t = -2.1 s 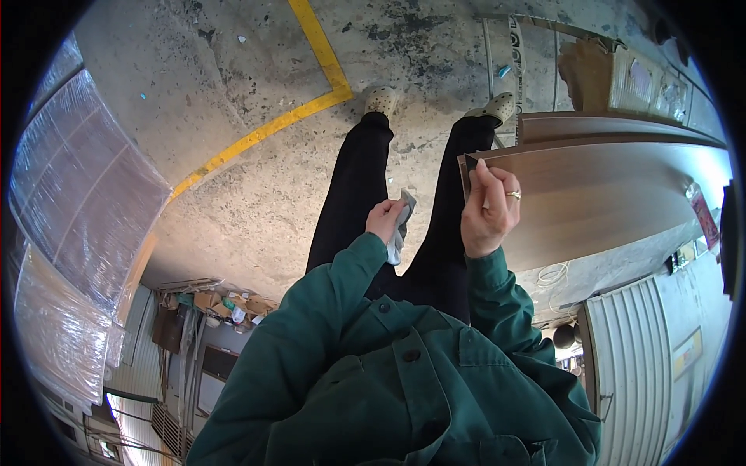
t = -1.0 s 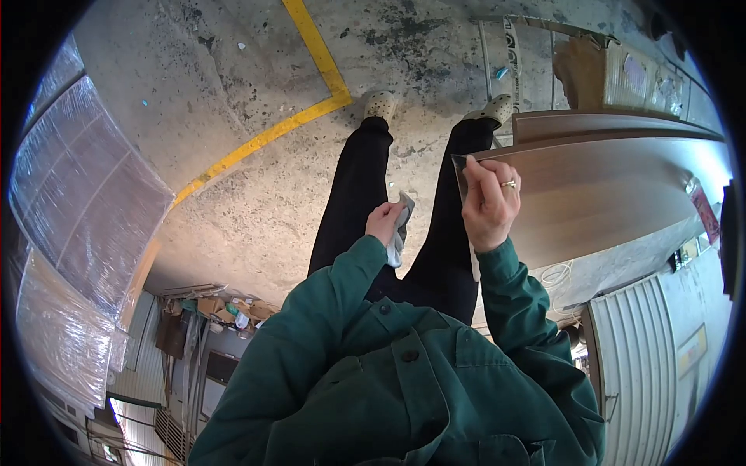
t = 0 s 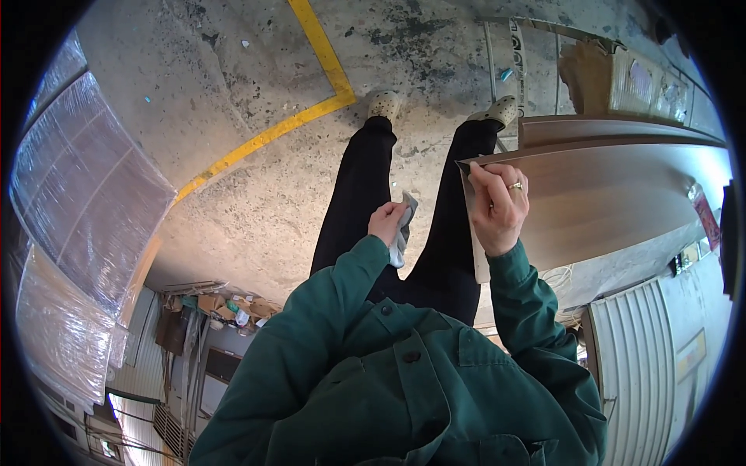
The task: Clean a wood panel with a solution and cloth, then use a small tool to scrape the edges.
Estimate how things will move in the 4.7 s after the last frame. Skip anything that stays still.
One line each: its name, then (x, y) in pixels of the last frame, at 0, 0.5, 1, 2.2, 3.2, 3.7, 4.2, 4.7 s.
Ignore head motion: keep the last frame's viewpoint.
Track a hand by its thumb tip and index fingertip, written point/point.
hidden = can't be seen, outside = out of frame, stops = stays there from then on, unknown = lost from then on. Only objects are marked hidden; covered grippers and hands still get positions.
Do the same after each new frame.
white cleaning cloth: (402, 227) (452, 169) (441, 176) (463, 146) (464, 146) (464, 147) (389, 146) (369, 165)
small metal scraper blade: (464, 168) (547, 183) (551, 169) (574, 165) (546, 148) (528, 146) (508, 148) (506, 152)
left hand: (403, 205)/(407, 208) (475, 182)/(462, 160) (446, 174)/(447, 169) (484, 170)/(472, 153) unknown
right hand: (482, 176)/(479, 167) (546, 184)/(546, 175) (552, 174)/(550, 159) (557, 147)/(574, 155) (548, 162)/(564, 148) (539, 166)/(552, 148) (527, 167)/(539, 147) (512, 173)/(518, 152)

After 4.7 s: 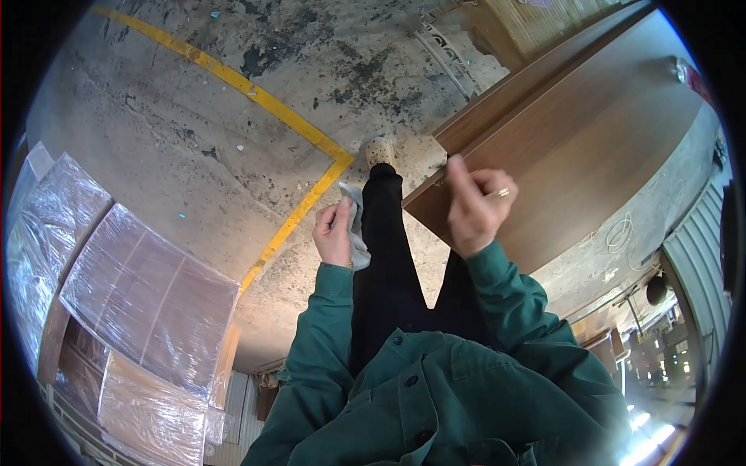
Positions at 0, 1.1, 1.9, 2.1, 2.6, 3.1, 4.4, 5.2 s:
white cleaning cloth: (356, 226) (390, 260) (379, 210) (422, 211) (387, 187) (405, 177) (494, 95) (491, 93)
small metal scraper blade: (444, 168) (406, 202) (500, 205) (517, 182) (518, 178) (518, 164) (618, 26) (608, 26)
left hand: (343, 204)/(347, 202) (384, 245)/(387, 244) (411, 232)/(376, 206) (444, 232)/(444, 216) (403, 205)/(393, 190) (467, 146)/(458, 127) (547, 78)/(547, 69) (542, 76)/(546, 68)
right hand: (464, 182)/(452, 163) (430, 210)/(412, 192) (482, 185)/(485, 185) (512, 160)/(517, 161) (523, 155)/(528, 152) (517, 156)/(525, 148) (623, 34)/(619, 23) (614, 36)/(614, 25)

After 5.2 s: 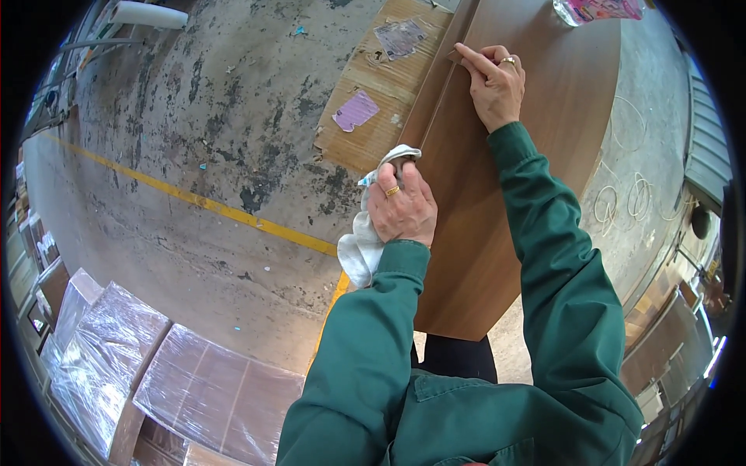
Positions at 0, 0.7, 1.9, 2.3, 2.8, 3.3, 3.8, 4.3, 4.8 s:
white cleaning cloth: (365, 224) (364, 226) (364, 225) (363, 226) (362, 227) (365, 223) (365, 222) (377, 200) (416, 54)
small metal scraper blade: (455, 56) (456, 59) (456, 65) (438, 98) (437, 107) (446, 87) (561, 112) (520, 128) (522, 124)
left hand: (408, 173)/(405, 165) (410, 171)/(407, 163) (410, 170)/(407, 167) (411, 171)/(407, 166) (410, 169)/(407, 164) (412, 166)/(409, 163) (409, 177)/(402, 170) (406, 182)/(393, 168) (487, 37)/(476, 7)
right hand: (467, 61)/(459, 49) (468, 63)/(460, 51) (469, 79)/(456, 65) (462, 98)/(444, 86) (461, 106)/(443, 93) (466, 92)/(459, 79) (557, 116)/(549, 102) (527, 130)/(528, 107) (529, 127)/(533, 108)

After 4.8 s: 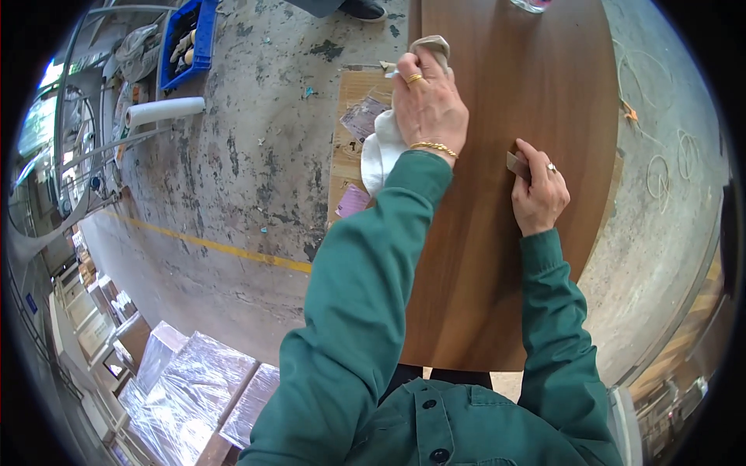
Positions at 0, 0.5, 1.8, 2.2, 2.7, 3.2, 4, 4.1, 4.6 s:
white cleaning cloth: (387, 134) (388, 259) (337, 158) (373, 211) (407, 216) (392, 211) (385, 234) (385, 206) (387, 137)
left hand: (451, 82)/(425, 54) (423, 234)/(405, 213) (338, 98)/(314, 93) (377, 214)/(364, 199) (418, 205)/(412, 200) (417, 186)/(410, 191) (421, 208)/(411, 217) (419, 183)/(408, 194) (423, 116)/(412, 128)

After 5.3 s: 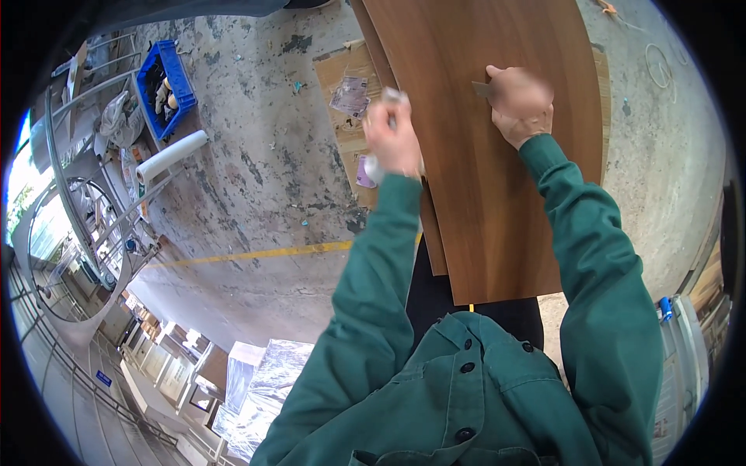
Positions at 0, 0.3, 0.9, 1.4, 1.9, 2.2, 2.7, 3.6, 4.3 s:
white cleaning cloth: (380, 137) (384, 149) (365, 81) (348, 68) (348, 69) (364, 105) (347, 73) (351, 72) (338, 51)
left hand: (405, 99)/(399, 113) (407, 101)/(402, 114) (385, 46)/(381, 61) (376, 31)/(372, 44) (375, 32)/(372, 44) (388, 63)/(384, 77) (372, 31)/(368, 46) (371, 26)/(365, 41) (362, 8)/(359, 21)

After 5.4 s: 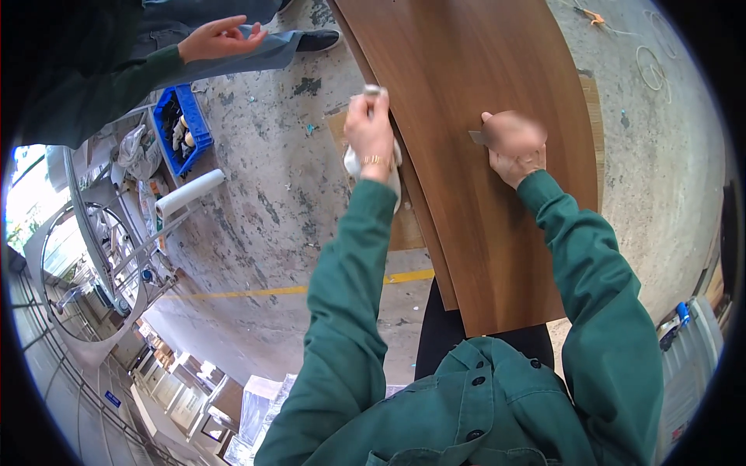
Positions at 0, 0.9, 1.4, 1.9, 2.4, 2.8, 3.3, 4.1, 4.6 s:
white cleaning cloth: (364, 146) (371, 146) (353, 114) (350, 101) (379, 207) (381, 216) stops
small metal scraper blade: (478, 137) (482, 139) (485, 136) (484, 133) (484, 133) (471, 117) (373, 38) (360, 30) (361, 46)
left hand: (375, 92)/(371, 105) (397, 115)/(392, 112) (399, 84)/(399, 81) (342, 78)/(340, 76) (410, 174)/(392, 173) (409, 170)/(396, 172) (416, 171)/(404, 170) (418, 175)/(404, 172) (417, 177)/(404, 174)
right hand: (491, 135)/(487, 120) (493, 135)/(487, 120) (501, 132)/(494, 118) (493, 130)/(488, 117) (491, 128)/(489, 118) (473, 118)/(477, 99) (385, 36)/(372, 34) (365, 27)/(361, 22) (367, 39)/(362, 37)

